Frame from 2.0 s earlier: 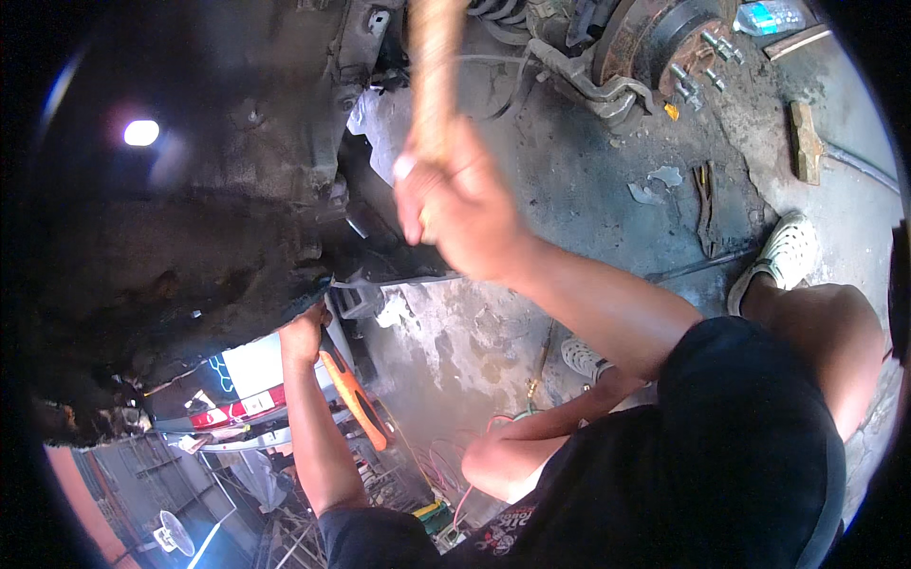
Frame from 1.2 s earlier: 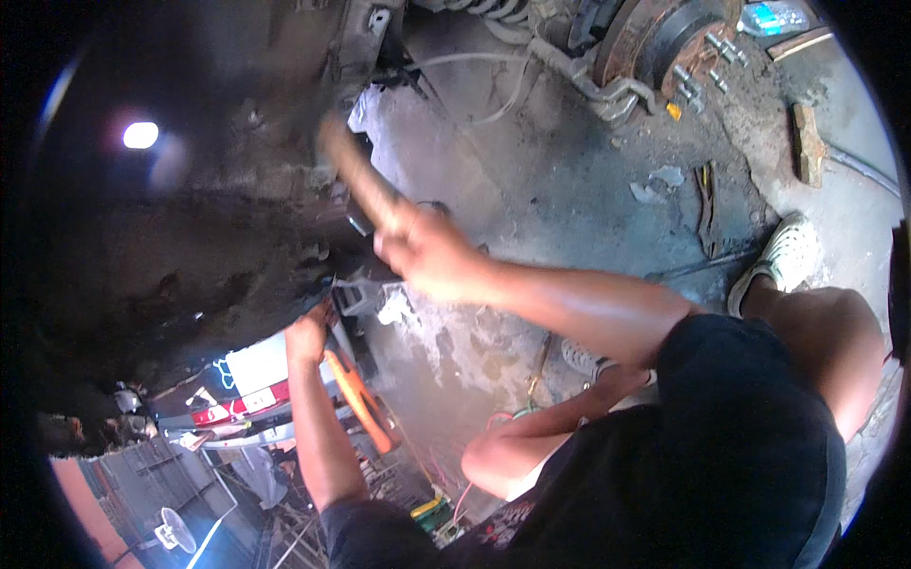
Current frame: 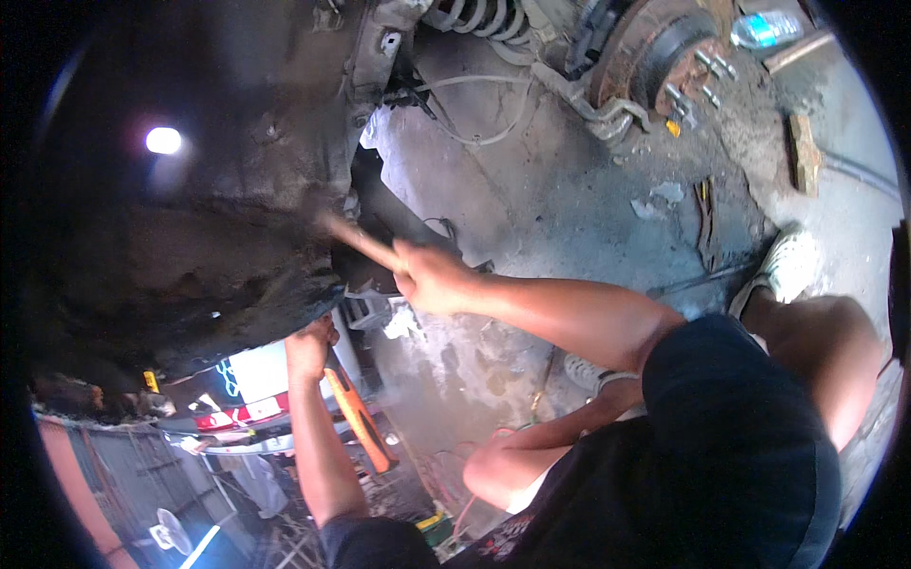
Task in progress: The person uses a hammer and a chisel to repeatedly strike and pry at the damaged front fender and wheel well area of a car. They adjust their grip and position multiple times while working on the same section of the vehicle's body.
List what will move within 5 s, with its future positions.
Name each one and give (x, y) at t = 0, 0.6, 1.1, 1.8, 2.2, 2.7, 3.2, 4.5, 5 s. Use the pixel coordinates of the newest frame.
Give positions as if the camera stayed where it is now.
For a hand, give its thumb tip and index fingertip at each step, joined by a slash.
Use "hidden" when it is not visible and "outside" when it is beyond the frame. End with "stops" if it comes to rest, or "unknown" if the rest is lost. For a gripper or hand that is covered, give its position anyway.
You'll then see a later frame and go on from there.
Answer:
wooden-handled body hammer: (370, 246) (463, 155) (356, 267) (345, 246) (356, 245) (387, 236) (417, 194) hidden (696, 309)
sledgehammer with orange and black handle: (342, 391) (349, 392) (344, 392) (343, 391) (341, 389) (344, 394) (358, 388) (543, 405) (554, 406)
left hand: (321, 311)/(325, 313) (325, 311)/(325, 312) (325, 307)/(327, 305) (326, 313)/(327, 313) (323, 312)/(326, 314) (323, 304)/(322, 304) (334, 307)/(333, 306) (536, 372)/(536, 366) (545, 378)/(549, 374)
right hand: (397, 277)/(402, 262) (389, 244)/(397, 232) (396, 289)/(396, 270) (377, 257)/(388, 247) (387, 256)/(393, 239) (403, 272)/(414, 260) (408, 264)/(421, 254) (723, 358)/(736, 342) (718, 334)/(728, 313)

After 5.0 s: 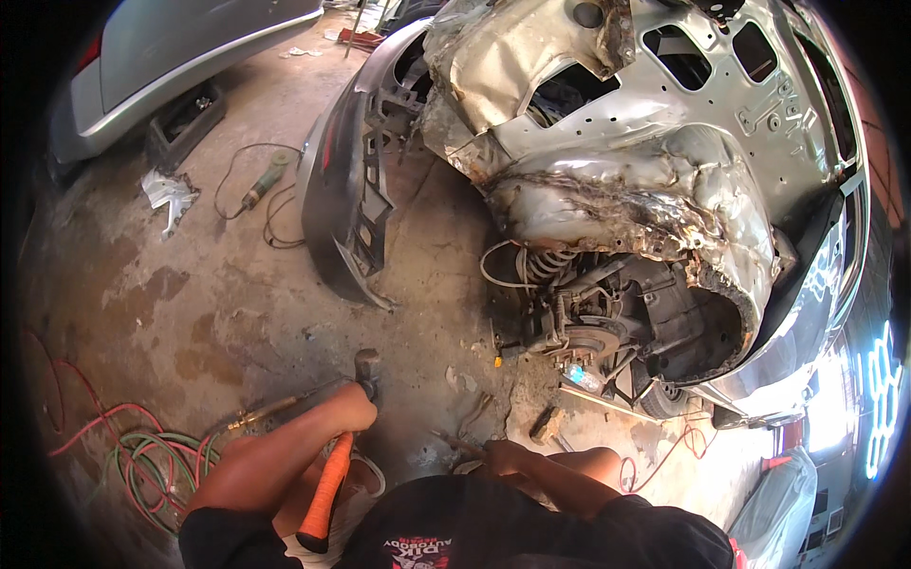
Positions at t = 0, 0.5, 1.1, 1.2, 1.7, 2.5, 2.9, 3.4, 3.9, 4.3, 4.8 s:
wooden-handled body hammer: (468, 448) (457, 444) (433, 425) (441, 418) (519, 325) (580, 265) (554, 239) (575, 256) (585, 292) (592, 290) (583, 319)
sledgehammer with orange and black handle: (343, 445) (330, 444) (467, 399) (474, 401) (428, 246) (432, 217) (443, 213) (420, 200) (418, 202) (411, 199) (404, 202)
left hand: (366, 415)/(363, 415) (374, 422)/(363, 410) (482, 397)/(472, 372) (486, 396)/(469, 364) (506, 150)/(462, 168) (509, 116)/(488, 130) (500, 123)/(485, 135) (487, 112)/(472, 125) (481, 118)/(469, 130) (473, 119)/(459, 133) (464, 132)/(447, 149)
right hand: (483, 467)/(488, 461) (472, 460)/(474, 456) (457, 453)/(448, 446) (459, 447)/(450, 439) (518, 350)/(509, 347) (574, 268)/(565, 265) (543, 258)/(531, 260) (566, 262)/(555, 263) (581, 285)/(574, 280) (587, 281)/(578, 279) (582, 292)/(576, 288)

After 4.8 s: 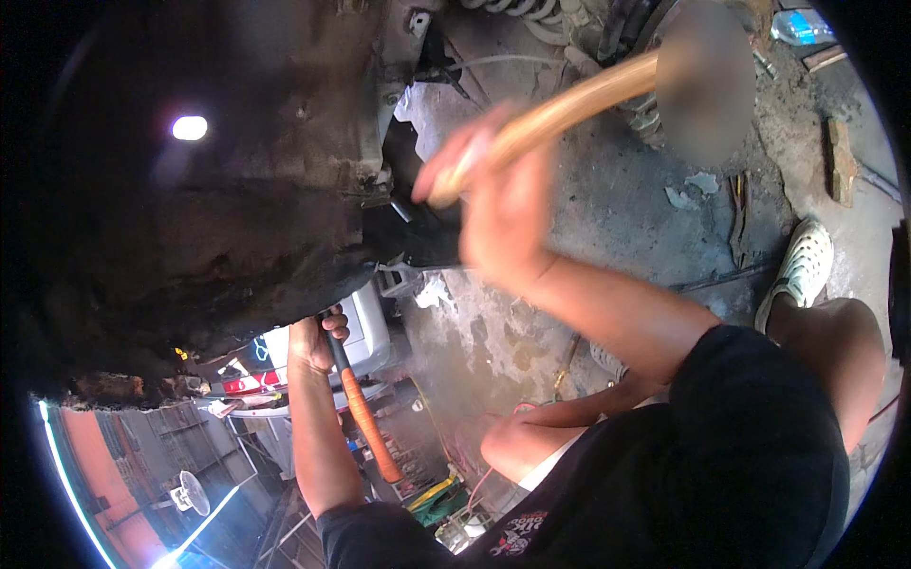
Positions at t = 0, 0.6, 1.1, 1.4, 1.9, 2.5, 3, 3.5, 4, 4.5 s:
wooden-handled body hammer: (569, 107) (400, 213) (412, 171) (411, 220) (424, 167) (400, 202) (457, 139) (386, 255) (454, 143) (470, 130)
sledgehammer with orange and black handle: (346, 374) (343, 376) (341, 379) (336, 373) (341, 374) (343, 363) (342, 373) (330, 385) (342, 390) (368, 352)
left hand: (311, 285)/(326, 297) (308, 282)/(324, 295) (304, 289)/(318, 300) (300, 283)/(316, 295) (309, 285)/(323, 296) (313, 281)/(320, 288) (296, 293)/(311, 301) (276, 303)/(299, 312) (274, 303)/(302, 312) (301, 310)/(329, 310)
right hand: (453, 169)/(451, 170) (423, 251)/(438, 242) (434, 224)/(445, 217) (431, 258)/(444, 249) (432, 238)/(443, 229) (423, 260)/(435, 246) (427, 221)/(431, 221) (413, 295)/(427, 289) (441, 223)/(445, 232) (464, 216)/(460, 193)

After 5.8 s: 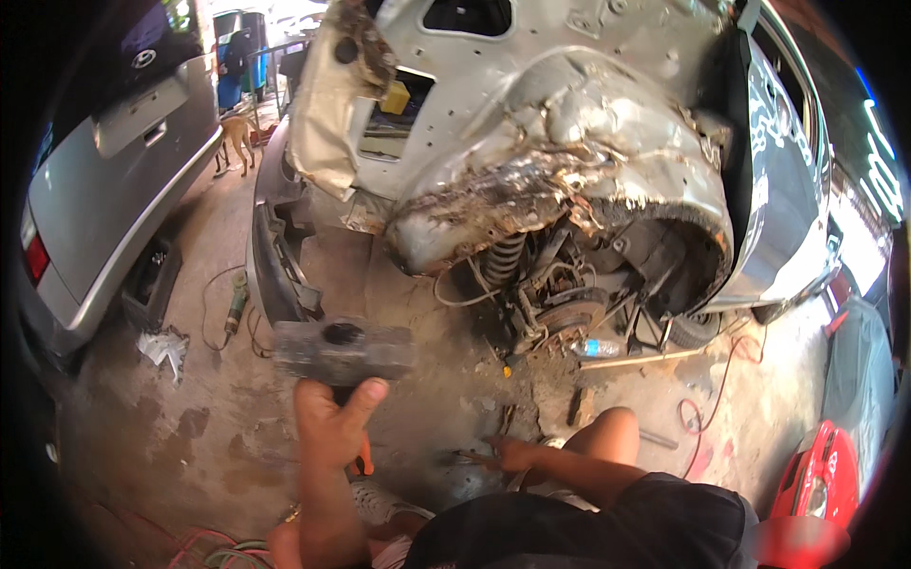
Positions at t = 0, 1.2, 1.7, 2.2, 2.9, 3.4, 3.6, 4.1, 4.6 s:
sledgehammer with orange and black handle: (353, 405) (533, 295) (462, 238) (432, 258) (440, 248) (489, 247) (447, 267) (456, 230) (434, 258)
left hand: (376, 377)/(369, 370) (482, 360)/(477, 345) (437, 340)/(436, 337) (443, 344)/(435, 335) (444, 324)/(439, 313) (459, 327)/(451, 310) (462, 346)/(452, 340) (447, 300)/(442, 293) (436, 324)/(431, 319)
right hand: (487, 472)/(485, 443) (567, 269)/(558, 274) (487, 198)/(484, 193) (437, 200)/(428, 197) (453, 193)/(443, 191) (524, 200)/(520, 205) (449, 207)/(442, 201) (481, 178)/(475, 174) (450, 201)/(449, 195)

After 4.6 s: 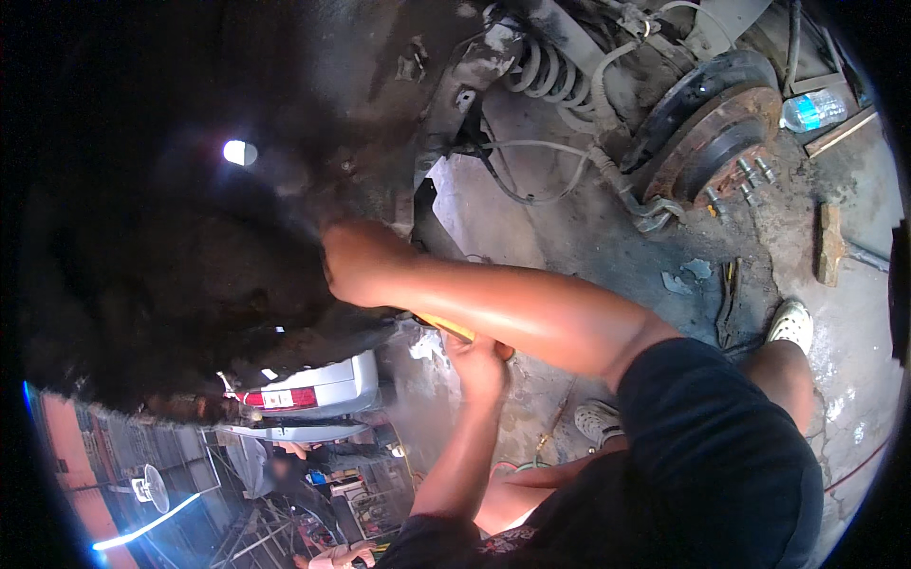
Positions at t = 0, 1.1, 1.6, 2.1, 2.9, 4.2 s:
sledgehammer with orange and black handle: (396, 296) (450, 214) (482, 195) (411, 244) (667, 327) (641, 372)
left hand: (486, 315)/(479, 312) (493, 338)/(487, 323) (492, 335)/(480, 315) (483, 355)/(477, 346) (679, 320)/(674, 322) (661, 353)/(663, 348)
right hand: (337, 256)/(345, 226) (403, 175)/(434, 152) (427, 135)/(459, 131) (357, 214)/(383, 184) (628, 261)/(643, 239) (476, 530)/(487, 504)

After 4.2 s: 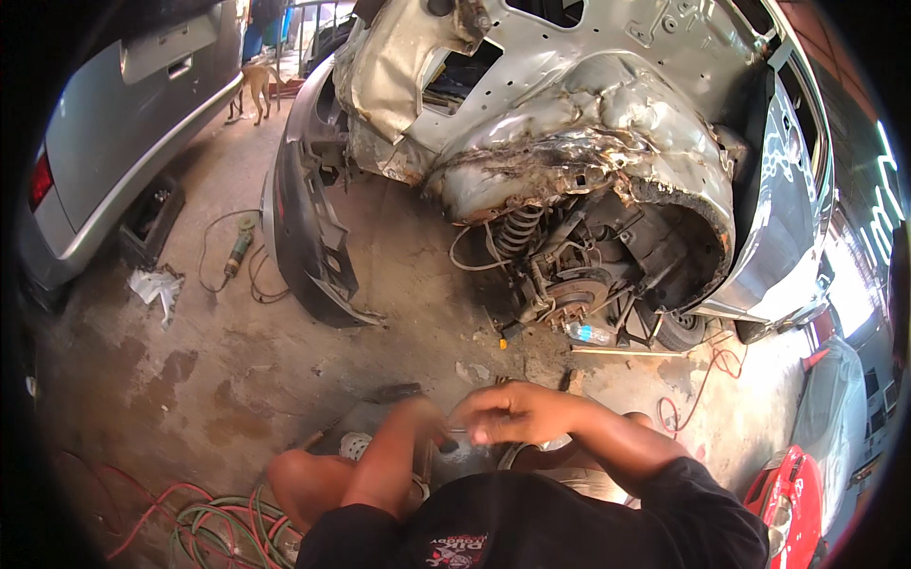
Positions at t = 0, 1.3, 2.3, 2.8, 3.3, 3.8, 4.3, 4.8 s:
left hand: (441, 411)/(434, 412) (399, 405)/(394, 378) outside/(398, 539) outside/(505, 527) (481, 567)/(517, 522) (438, 530)/(479, 501) (461, 497)/(486, 463) (559, 464)/(588, 448)
right hand: (477, 445)/(456, 427) (534, 564)/(509, 564) (519, 454)/(510, 440) (514, 454)/(505, 448) (506, 459)/(499, 453) (519, 463)/(510, 459) (516, 456)/(508, 450) (514, 451)/(506, 445)

